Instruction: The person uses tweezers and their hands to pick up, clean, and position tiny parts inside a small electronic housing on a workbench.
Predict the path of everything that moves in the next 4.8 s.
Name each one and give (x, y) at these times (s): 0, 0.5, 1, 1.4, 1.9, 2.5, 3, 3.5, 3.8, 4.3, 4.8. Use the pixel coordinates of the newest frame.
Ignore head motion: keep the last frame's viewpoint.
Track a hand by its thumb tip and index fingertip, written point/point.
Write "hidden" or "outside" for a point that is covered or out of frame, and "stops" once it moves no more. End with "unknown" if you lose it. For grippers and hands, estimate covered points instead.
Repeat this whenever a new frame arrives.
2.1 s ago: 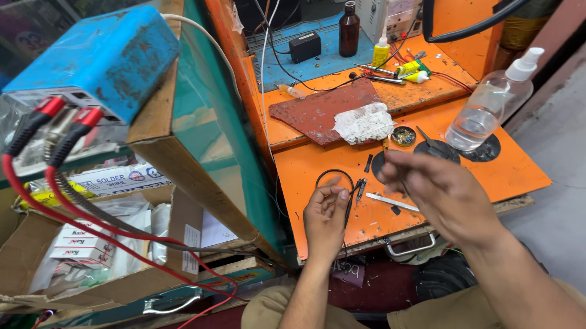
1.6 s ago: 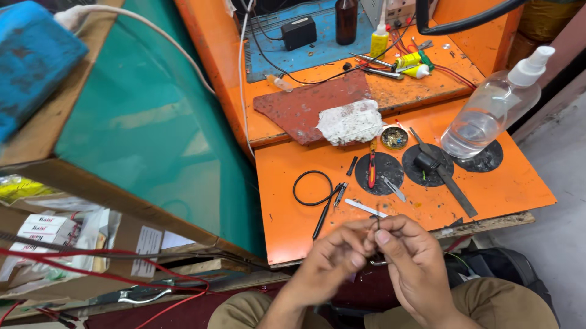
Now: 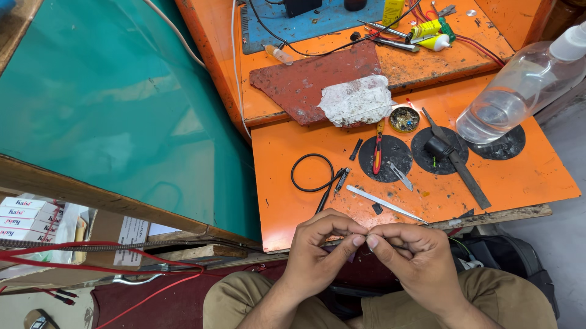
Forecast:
tiny black electronic housing: (365, 238) (314, 208) (335, 199) (321, 190) (326, 195) (330, 204) (338, 207) (345, 217) (349, 220) stops
slim dark tweezers: hidden hidden (413, 305) (433, 320) (419, 326) (412, 327) (434, 303) (381, 229) stops
left hand: (361, 238)/(364, 232) (311, 208)/(311, 201) (329, 206)/(328, 194) (316, 195)/(318, 181) (324, 202)/(322, 188) (327, 211)/(326, 201) (332, 213)/(334, 202) (340, 223)/(342, 212) (343, 226)/(346, 216) stops
right hand: (374, 243)/(368, 236) (396, 238)/(392, 228) (408, 283)/(403, 278) (420, 292)/(414, 285) (450, 305)/(445, 296) (474, 311)/(471, 301) (461, 284)/(457, 272) (365, 230)/(365, 221) (367, 227)/(372, 218) (363, 231)/(366, 220) (361, 230)/(364, 220)

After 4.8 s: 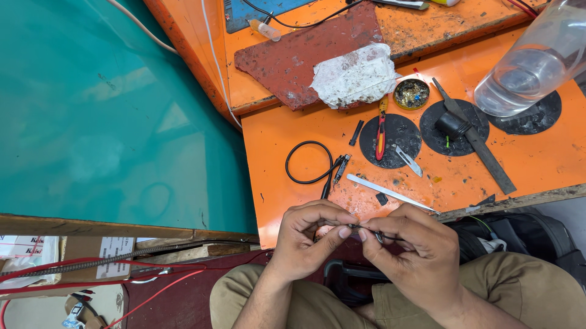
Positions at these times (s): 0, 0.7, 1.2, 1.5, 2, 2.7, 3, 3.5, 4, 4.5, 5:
tiny black electronic housing: (353, 227) (354, 227) (354, 223) (353, 220) (353, 223) (353, 217) (355, 219) (356, 218) (358, 216) (358, 230) (361, 233)
left hand: (346, 232)/(351, 221) (348, 230)/(354, 221) (347, 226)/(353, 216) (345, 224)/(351, 214) (348, 227)/(353, 218) (344, 223)/(346, 213) (347, 224)/(350, 215) (351, 224)/(354, 215) (351, 223)/(351, 214) (357, 229)/(348, 223) (362, 236)/(350, 234)
right hand: (365, 235)/(368, 224) (365, 234)/(365, 223) (363, 232)/(365, 219) (361, 230)/(366, 220) (363, 225)/(366, 219) (363, 222)/(364, 216) (363, 221)/(366, 215) (365, 219)/(368, 215) (371, 221)/(372, 210) (366, 235)/(367, 222) (371, 242)/(368, 224)

